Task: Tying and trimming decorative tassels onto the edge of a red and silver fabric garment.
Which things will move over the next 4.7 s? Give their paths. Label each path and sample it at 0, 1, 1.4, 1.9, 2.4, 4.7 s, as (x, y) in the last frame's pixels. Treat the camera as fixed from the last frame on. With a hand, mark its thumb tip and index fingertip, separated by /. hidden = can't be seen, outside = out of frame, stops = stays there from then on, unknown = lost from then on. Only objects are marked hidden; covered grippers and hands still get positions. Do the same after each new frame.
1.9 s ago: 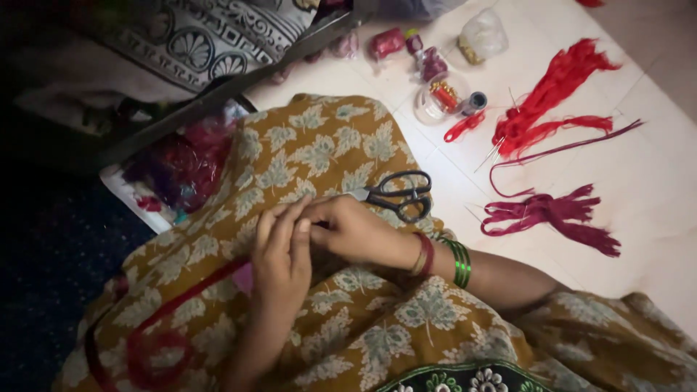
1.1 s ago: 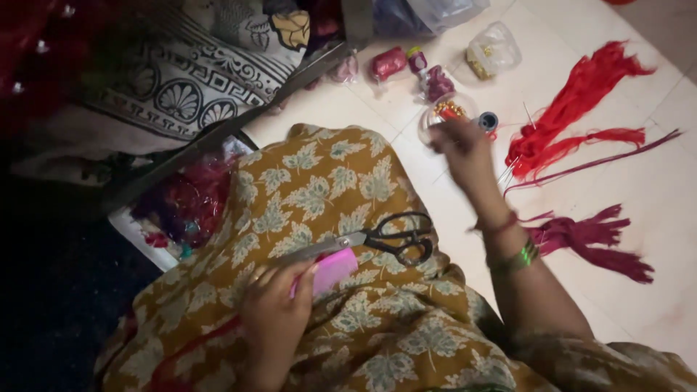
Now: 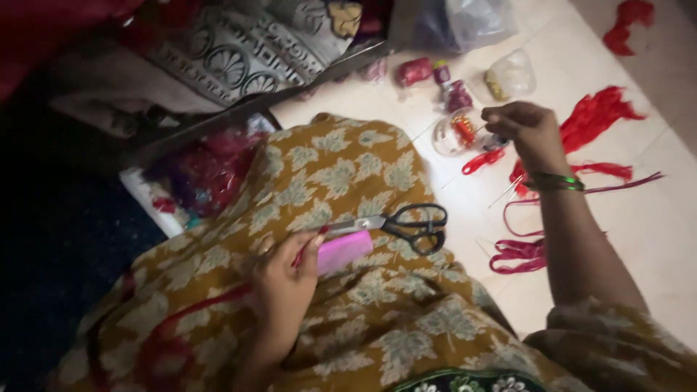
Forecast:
black-handled scissors: (381, 222) (418, 238) (386, 257) (393, 220) (357, 206) (357, 206)
maroon silk thread bundle: (191, 314) (182, 326) (183, 329) (175, 335) (184, 311) (228, 300)
left hand: (320, 242)/(317, 238) (291, 220)/(293, 219) (293, 224)/(295, 225) (287, 228)/(290, 228) (335, 260)/(341, 256) (199, 297)/(198, 295)
right hand: (492, 120)/(489, 114) (455, 274)/(452, 260) (424, 299)/(423, 285) (419, 260)/(418, 236) (345, 263)/(332, 250) (386, 197)/(374, 193)

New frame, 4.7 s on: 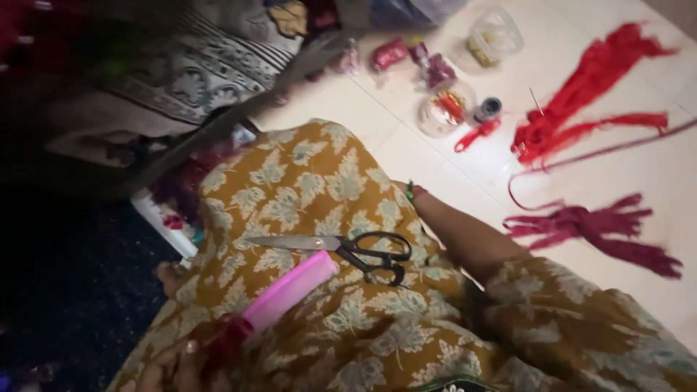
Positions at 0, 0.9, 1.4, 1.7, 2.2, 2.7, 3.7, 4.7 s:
maroon silk thread bundle: (223, 340) (157, 373) (151, 381) (146, 380) (140, 374) (137, 383) (138, 380) (143, 375)
large steel needle: hidden (457, 117) (261, 300) (245, 298) hidden hidden (261, 300) hidden
left hand: (192, 345)/(193, 342) (237, 292)/(235, 284) (237, 303)/(239, 296) (226, 308)/(226, 298) (251, 314)/(255, 310) (231, 308)/(231, 301) (240, 309)/(242, 300) (275, 310)/(272, 304)
right hand: (370, 188)/(357, 186) (462, 143)/(461, 129) (274, 304)/(268, 298) (259, 300)/(248, 289) (259, 311)/(233, 309) (260, 287)/(245, 277) (279, 306)/(269, 297) (262, 303)/(240, 307)

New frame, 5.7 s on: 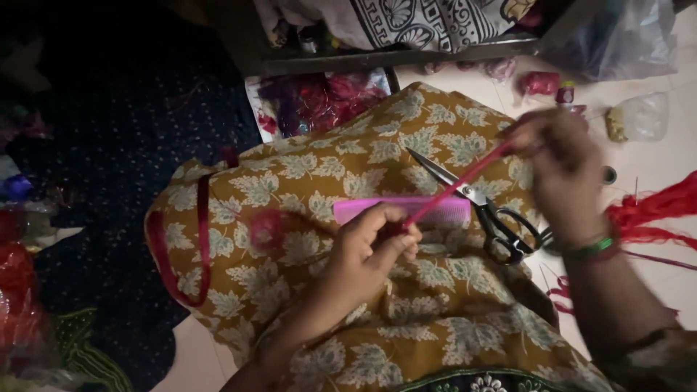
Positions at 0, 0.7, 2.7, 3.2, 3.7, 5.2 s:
pink plastic comb: (401, 211) (401, 211) (401, 211) (401, 211) (401, 211) (374, 263)
maroon silk thread bundle: (419, 215) (393, 103) hidden hidden (604, 253) (502, 109)
large steel needle: hidden (463, 138) hidden hidden hidden (598, 51)
left hand: (412, 238)/(412, 231) (439, 1)/(464, 71) (400, 139)/(382, 154) (410, 140)/(391, 132) (406, 147)/(407, 140) (541, 34)/(559, 29)
right hand: (518, 134)/(518, 130) (384, 155)/(378, 155) unknown

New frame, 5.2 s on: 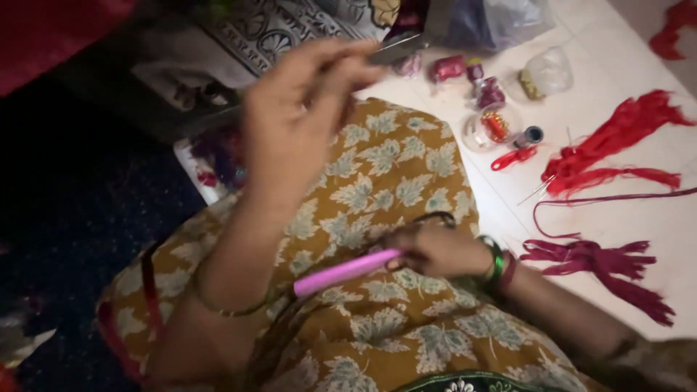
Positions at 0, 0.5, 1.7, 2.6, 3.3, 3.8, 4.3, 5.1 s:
pink plastic comb: (348, 271) (562, 114) (479, 124) (425, 160) (475, 115) (302, 292) stops
maroon silk thread bundle: (346, 111) (434, 161) (387, 189) (371, 203) (335, 201) (305, 196) (465, 73) (269, 151)
left hand: (345, 46)/(359, 37) (393, 197)/(401, 192) (307, 235)/(315, 237) (303, 242)/(310, 244) (243, 226)/(251, 222) (305, 210)/(306, 193) (296, 187)/(290, 184) (236, 131)/(246, 121)
right hand: (398, 257)/(383, 249) (541, 170)/(542, 166) (478, 172)/(481, 171) (461, 178)/(471, 170) (490, 167)/(487, 160) (326, 214)/(303, 207) outside (298, 113)/(283, 111)

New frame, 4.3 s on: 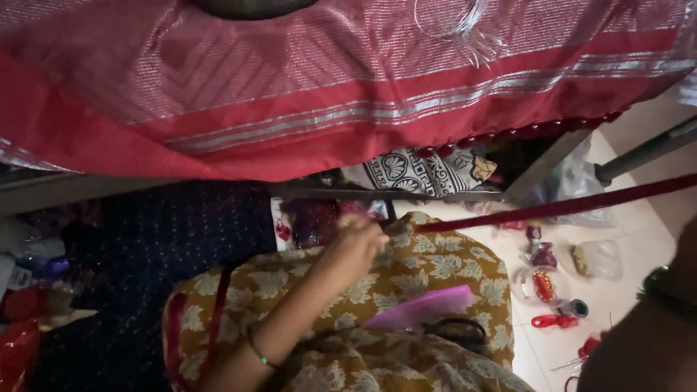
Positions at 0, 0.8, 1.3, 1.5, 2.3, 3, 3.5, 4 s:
maroon silk thread bundle: (566, 206) (411, 204) (407, 202) (402, 209) (408, 199) (491, 106) (446, 136) (418, 155)
left hand: (386, 242)/(383, 238) (410, 182)/(415, 180) (409, 174)/(419, 189) (405, 166)/(417, 194) (407, 164)/(427, 172) (414, 156)/(438, 163) (414, 155)/(426, 156) (407, 176)/(413, 172)
right hand: (641, 174)/(621, 161) (434, 189)/(425, 184) (423, 183)/(420, 182) (427, 182)/(429, 180) (447, 163)/(461, 157) (579, 52)/(597, 48) unknown

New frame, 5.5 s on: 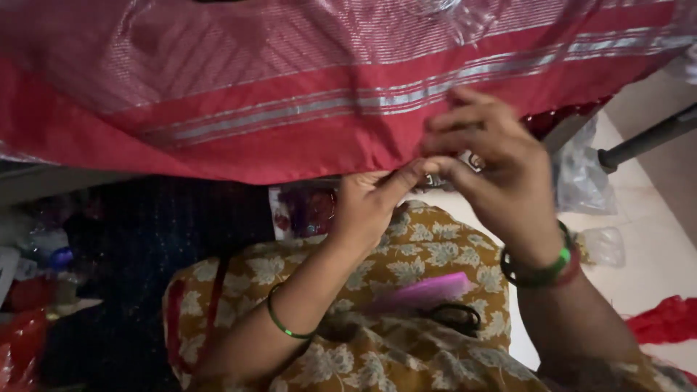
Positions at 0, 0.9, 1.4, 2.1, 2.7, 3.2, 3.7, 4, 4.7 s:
pink plastic comb: (420, 293) (420, 293) (420, 293) (420, 293) (420, 293) (420, 293) (429, 298) (495, 177) (482, 168)
maroon silk thread bundle: hidden (442, 107) (434, 156) (424, 213) (415, 172) (416, 193) (417, 177) (418, 209) (403, 194)
left hand: (417, 166)/(426, 164) (400, 134)/(422, 137) (411, 132)/(431, 141) (417, 176)/(421, 167) (405, 167)/(408, 169) (416, 154)/(409, 165) (433, 142)/(438, 158) (429, 142)/(433, 154) (424, 144)/(427, 157)
right hand: (439, 150)/(446, 139) (526, 40)/(549, 32) unknown

